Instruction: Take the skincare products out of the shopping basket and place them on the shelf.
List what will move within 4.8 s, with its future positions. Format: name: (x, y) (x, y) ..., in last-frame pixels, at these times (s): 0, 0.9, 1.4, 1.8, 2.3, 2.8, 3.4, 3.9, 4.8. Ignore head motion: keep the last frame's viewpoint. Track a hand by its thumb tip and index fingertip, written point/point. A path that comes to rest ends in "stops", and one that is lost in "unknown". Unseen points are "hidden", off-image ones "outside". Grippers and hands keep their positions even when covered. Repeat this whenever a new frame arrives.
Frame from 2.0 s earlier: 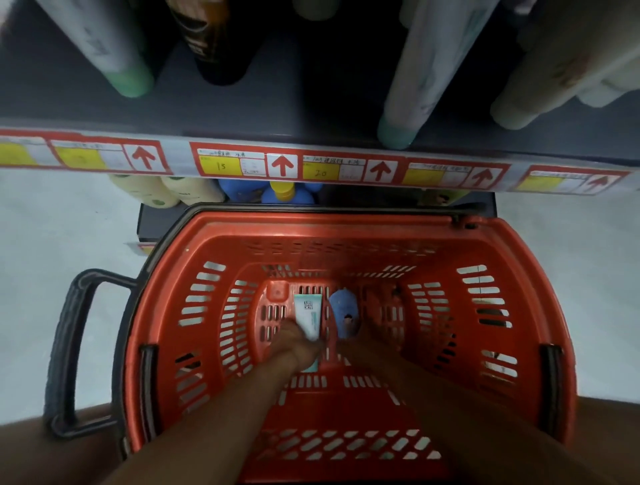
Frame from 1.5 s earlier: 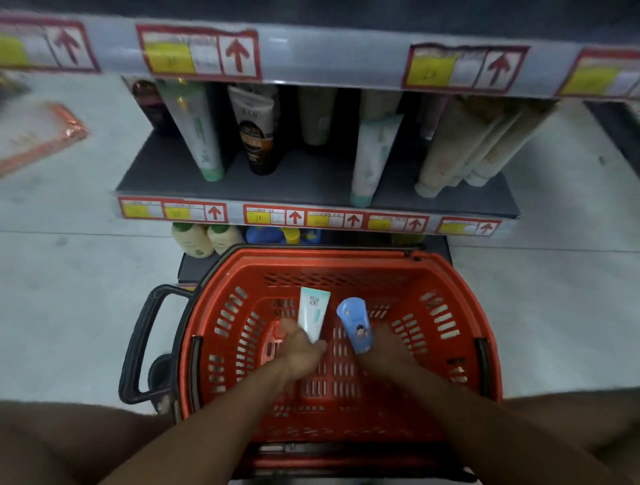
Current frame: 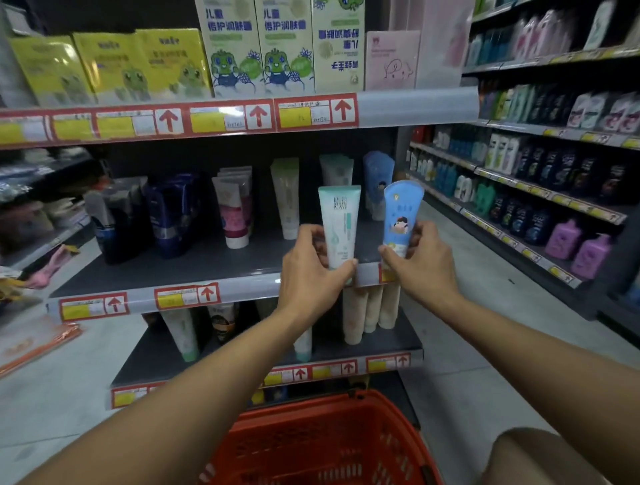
white tube with teal cap: (340, 230) (344, 210) (342, 198) stops
light blue cartoon tube: (400, 220) (397, 207) (385, 195) (383, 193) (384, 192) (383, 191) (383, 197) stops
left hand: (355, 258)/(327, 233) (358, 238)/(332, 225) (353, 227)/(330, 212) (357, 225)/(332, 212) (354, 225)/(331, 214) (351, 224)/(328, 215) (352, 232)/(325, 219) (343, 240)/(329, 222) (181, 261)/(179, 252)
right hand: (382, 247)/(407, 232) (384, 241)/(397, 240) (371, 226)/(392, 218) (370, 221)/(383, 219) (374, 221)/(385, 218) (373, 220)/(384, 218) (375, 227)/(391, 227) (379, 240)/(393, 229) (226, 261)/(242, 246)

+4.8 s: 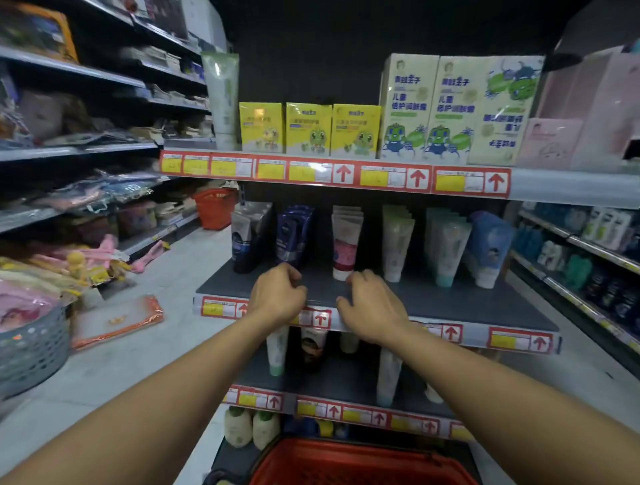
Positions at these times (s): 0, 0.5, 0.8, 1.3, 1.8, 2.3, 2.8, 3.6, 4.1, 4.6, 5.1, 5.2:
left hand: (300, 288)/(298, 278) (242, 269)/(228, 254) (249, 260)/(217, 240) (250, 268)/(228, 256) (253, 265)/(229, 258) (253, 263)/(228, 257) (252, 262)/(228, 256) (238, 256)/(218, 244) (250, 271)/(246, 262) (336, 274)/(333, 266) (351, 275)/(321, 251) (350, 272)/(321, 252)
right hand: (339, 295)/(351, 283) (280, 283)/(296, 267) (268, 276)/(303, 252) (267, 269)/(296, 256) (273, 273)/(289, 262) (273, 272)/(289, 261) (275, 271)/(289, 265) (281, 274)/(295, 273) (307, 280)/(302, 278) (373, 279)/(367, 279) (389, 272)/(409, 267) (382, 273)/(407, 267)

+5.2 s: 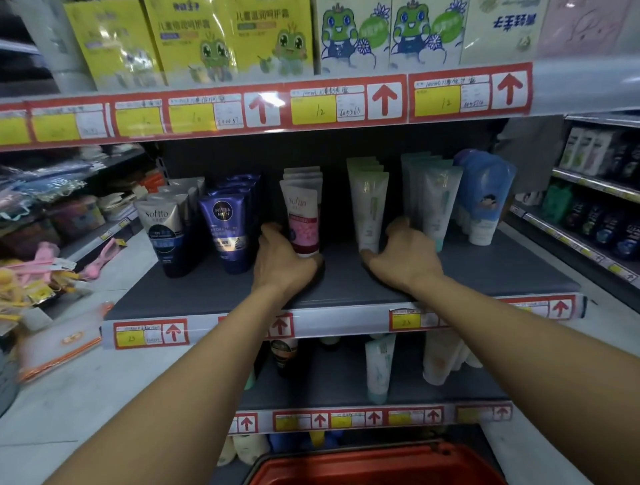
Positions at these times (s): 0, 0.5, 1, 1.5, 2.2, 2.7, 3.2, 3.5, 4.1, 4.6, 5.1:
left hand: (322, 252)/(281, 231) (322, 250)/(292, 241) (325, 250)/(298, 246) (322, 253)/(293, 243) (321, 250)/(288, 242) (287, 244)/(283, 234) (398, 242)/(402, 236) (456, 234)/(458, 230) (448, 245)/(410, 224) (443, 242)/(410, 229) (445, 242)/(413, 231)
right hand: (362, 248)/(392, 234) (362, 248)/(379, 242) (363, 250)/(378, 247) (363, 249)/(382, 248) (359, 252)/(380, 247) (379, 233)/(384, 234) (446, 233)/(454, 233) (486, 233)/(502, 232) (481, 234)/(515, 224) (475, 236)/(491, 231) (477, 237)/(491, 231)

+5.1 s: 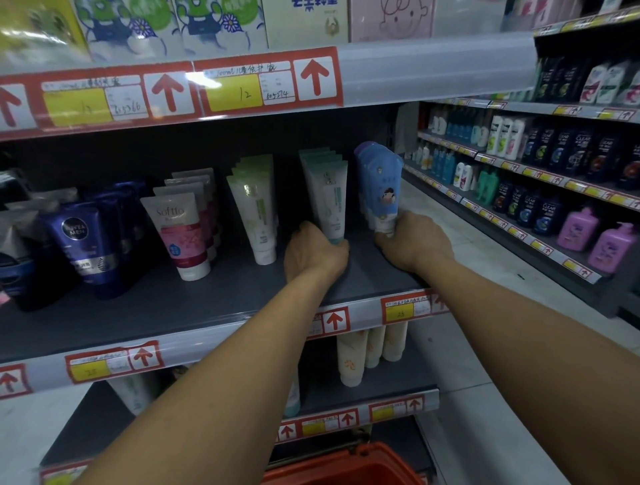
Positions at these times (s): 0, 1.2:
left hand: (344, 240)/(314, 231) (344, 256)/(304, 237)

